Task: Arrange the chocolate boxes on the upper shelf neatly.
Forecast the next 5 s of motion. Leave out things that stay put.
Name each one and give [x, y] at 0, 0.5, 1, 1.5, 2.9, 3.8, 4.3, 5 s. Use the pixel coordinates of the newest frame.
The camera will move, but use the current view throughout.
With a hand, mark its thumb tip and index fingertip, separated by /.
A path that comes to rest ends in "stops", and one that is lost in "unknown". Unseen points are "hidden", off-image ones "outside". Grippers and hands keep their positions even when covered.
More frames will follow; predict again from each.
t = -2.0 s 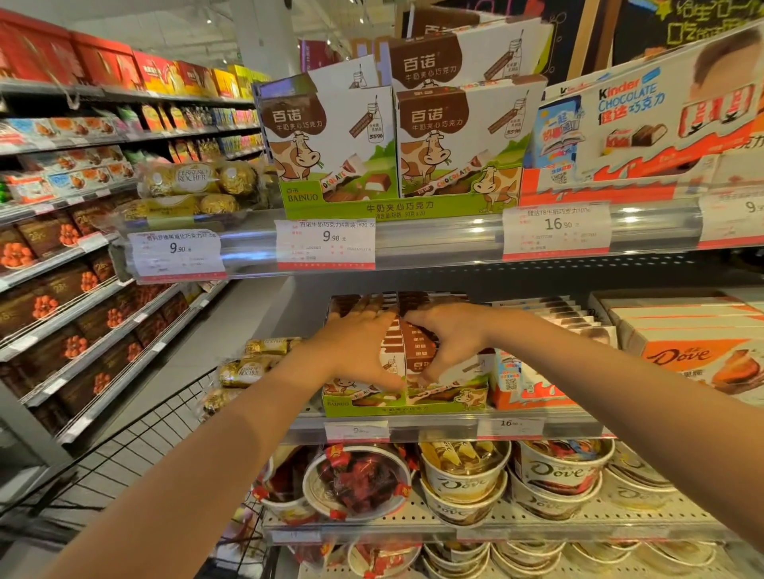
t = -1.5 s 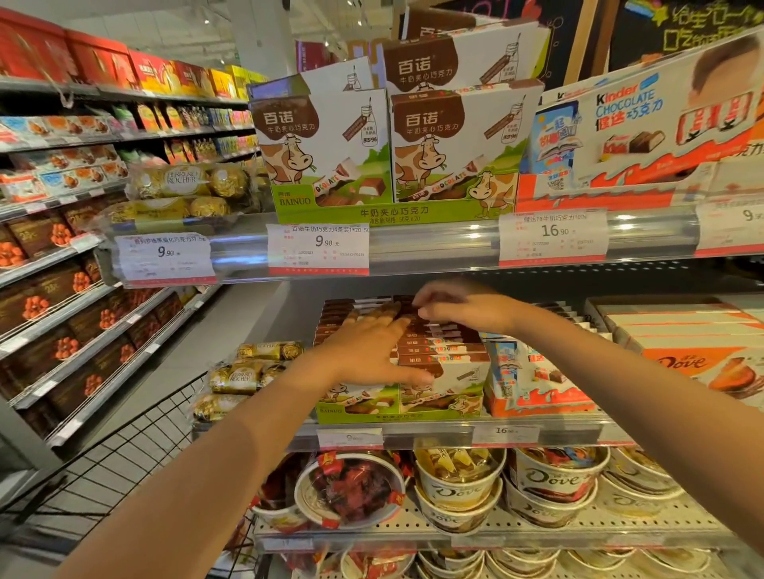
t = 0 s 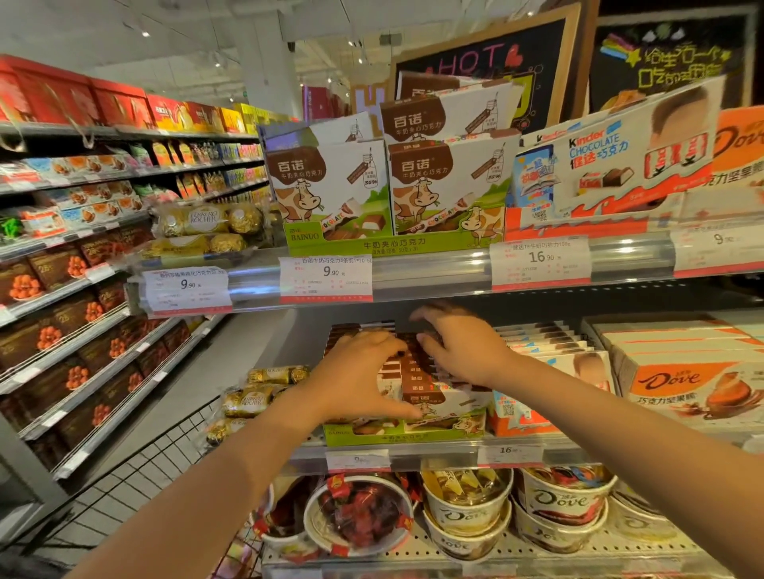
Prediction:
Bainuo chocolate box with cow picture: [450, 186] [450, 186] [450, 186] [450, 186] [446, 170] [445, 177] [441, 174] [442, 141]
left hand: [422, 410]/[413, 344] [376, 235]/[378, 238] [379, 206]/[372, 119] [368, 201]/[365, 109] [340, 177]/[358, 125] [369, 196]/[376, 149] [365, 200]/[373, 149] [398, 189]/[403, 122]
right hand: [415, 330]/[406, 310] [409, 224]/[395, 219] [413, 158]/[398, 68] [405, 88]/[373, 71] [408, 152]/[362, 109] [418, 161]/[412, 148] [410, 161]/[399, 141] [416, 119]/[395, 90]

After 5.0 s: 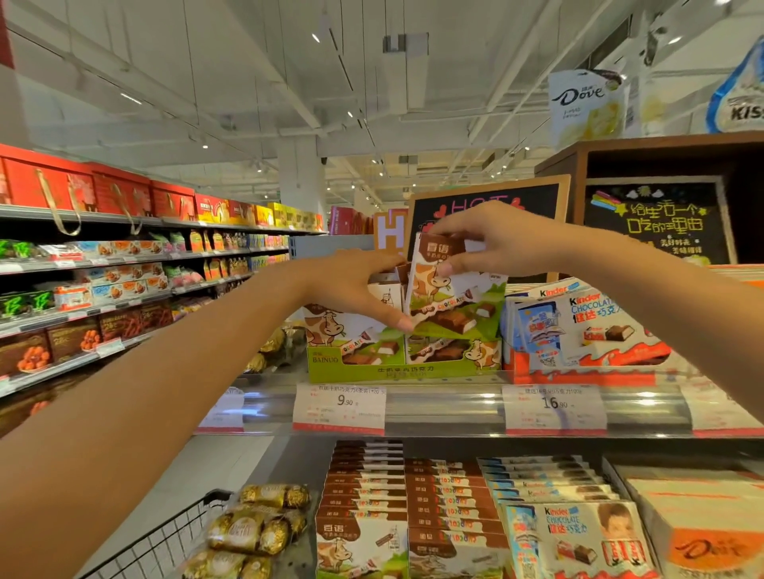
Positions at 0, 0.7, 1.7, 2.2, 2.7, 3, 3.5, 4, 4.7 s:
Bainuo chocolate box with cow picture: [456, 286] [476, 172] [481, 180] [484, 194] [461, 198] [469, 249] [456, 309] [453, 313] [452, 323]
left hand: [415, 327]/[421, 262] [435, 302]/[419, 269] [439, 322]/[446, 249] [445, 326]/[421, 289] [434, 318]/[408, 274] [435, 310]/[423, 273] [421, 315]/[428, 271] [420, 317]/[424, 263] [412, 337]/[402, 266]
right hand: [433, 270]/[416, 241] [478, 140]/[476, 119] [478, 152]/[482, 122] [475, 167]/[479, 136] [461, 176]/[461, 147] [465, 232]/[468, 208] [429, 290]/[401, 255] [424, 290]/[390, 258] [429, 304]/[402, 270]

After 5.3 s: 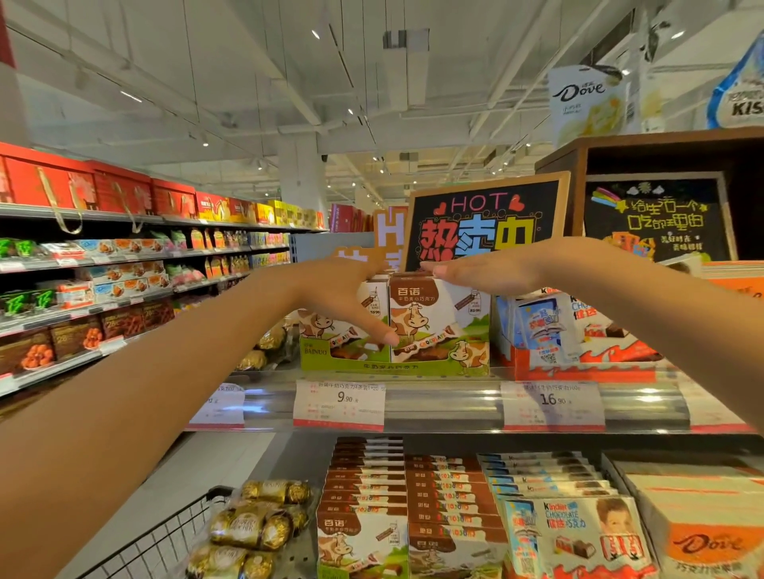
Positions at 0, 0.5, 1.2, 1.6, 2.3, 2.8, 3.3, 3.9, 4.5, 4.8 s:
left hand: [397, 334]/[397, 265] [322, 232]/[348, 268] [399, 269]/[398, 290] [396, 255]/[400, 281] [390, 258]/[403, 282] [388, 266]/[390, 294] [396, 261]/[399, 265] [380, 261]/[389, 273] [406, 268]/[380, 267] [401, 271]/[397, 271]
right hand: [430, 269]/[420, 264] [440, 228]/[458, 241] [412, 273]/[415, 284] [426, 283]/[420, 290] [407, 271]/[419, 269] [441, 275]/[428, 263] [421, 254]/[429, 255] [446, 248]/[436, 250] [456, 260]/[445, 266] [445, 261]/[434, 265]

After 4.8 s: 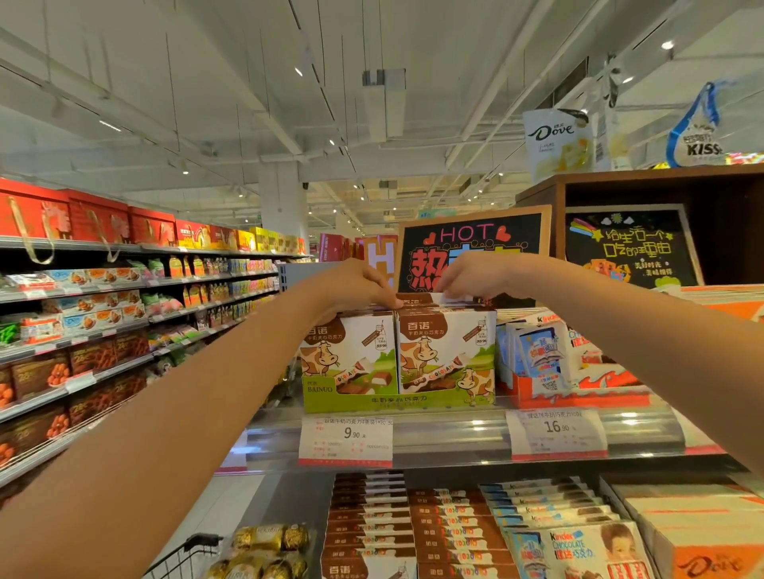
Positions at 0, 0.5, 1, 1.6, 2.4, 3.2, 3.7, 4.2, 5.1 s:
white and red Kinder chocolate box: [615, 355] [615, 355] [615, 355] [615, 355] [615, 355] [615, 355] [615, 355] [614, 340] [613, 324]
left hand: [402, 303]/[397, 303] [391, 272]/[395, 284] [355, 306]/[346, 322] [361, 312]/[351, 321] [326, 272]/[348, 310] [374, 297]/[367, 320] [473, 290]/[468, 297] [556, 355]/[551, 327] [546, 315]/[543, 300]
right hand: [443, 292]/[432, 296] [398, 296]/[411, 315] [415, 295]/[423, 278] [441, 302]/[440, 294] [440, 268]/[458, 276] [428, 302]/[425, 318] [533, 274]/[521, 278] [621, 323]/[605, 313] [618, 301]/[603, 296]

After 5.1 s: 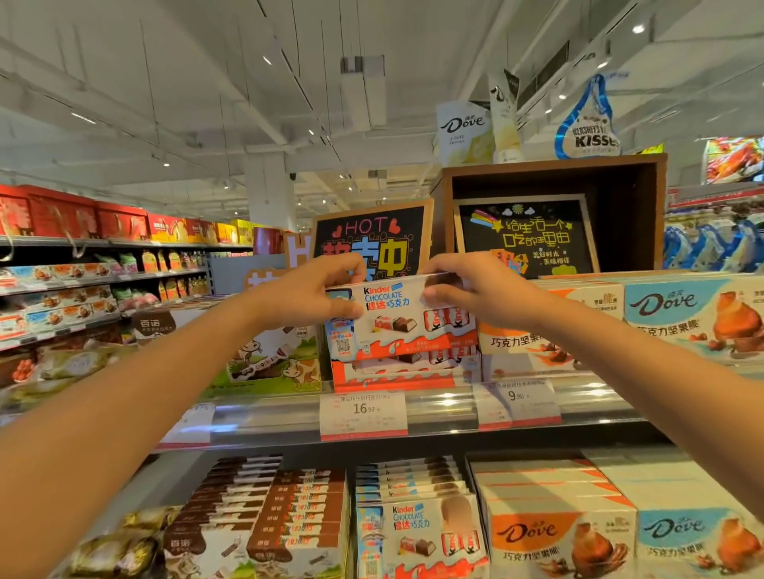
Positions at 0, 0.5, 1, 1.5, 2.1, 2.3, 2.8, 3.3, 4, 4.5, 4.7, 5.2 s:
white and red Kinder chocolate box: [413, 313] [416, 321] [415, 330] [407, 328] [405, 330] [407, 329] [406, 331] [411, 345] [412, 346] [415, 347] [415, 345] [403, 356]
left hand: [363, 306]/[352, 292] [370, 309]/[360, 295] [367, 328]/[356, 310] [357, 324]/[340, 305] [359, 327]/[347, 308] [367, 326]/[378, 308] [369, 320]/[369, 310] [368, 326]/[384, 304] [362, 302]/[366, 307] [376, 350]/[396, 299] [381, 341]/[395, 308] [521, 312]/[507, 286]
right hand: [421, 292]/[415, 287] [426, 302]/[419, 290] [423, 309]/[407, 284] [411, 304]/[402, 291] [442, 332]/[403, 277] [439, 329]/[403, 273] [439, 332]/[402, 279] [404, 317]/[408, 295] [422, 299]/[419, 300] [408, 347]/[397, 297] [411, 344]/[395, 293] [588, 285]/[568, 248]

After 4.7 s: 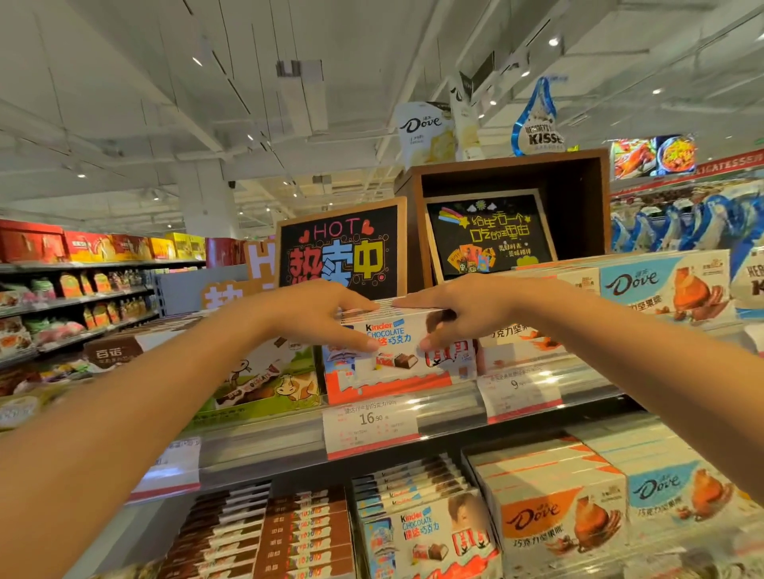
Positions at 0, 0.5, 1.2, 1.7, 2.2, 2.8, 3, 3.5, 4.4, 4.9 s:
white and red Kinder chocolate box: [409, 345] [398, 358] stops
left hand: [382, 345]/[386, 309] [515, 301]/[494, 278] [586, 303]/[544, 299] [584, 300]/[552, 280] [613, 313]/[565, 298] [627, 301]/[566, 297] [610, 306]/[567, 295] [572, 289]/[568, 270] [494, 283]/[467, 282] [495, 272]/[493, 278]
right hand: [411, 345]/[386, 293] [574, 270]/[547, 237] [646, 299]/[618, 272] [666, 302]/[626, 285] [625, 291]/[599, 281] [625, 262]/[587, 267] [609, 256]/[581, 266] [645, 272]/[604, 264] [680, 249]/[686, 252] [689, 243]/[680, 250]

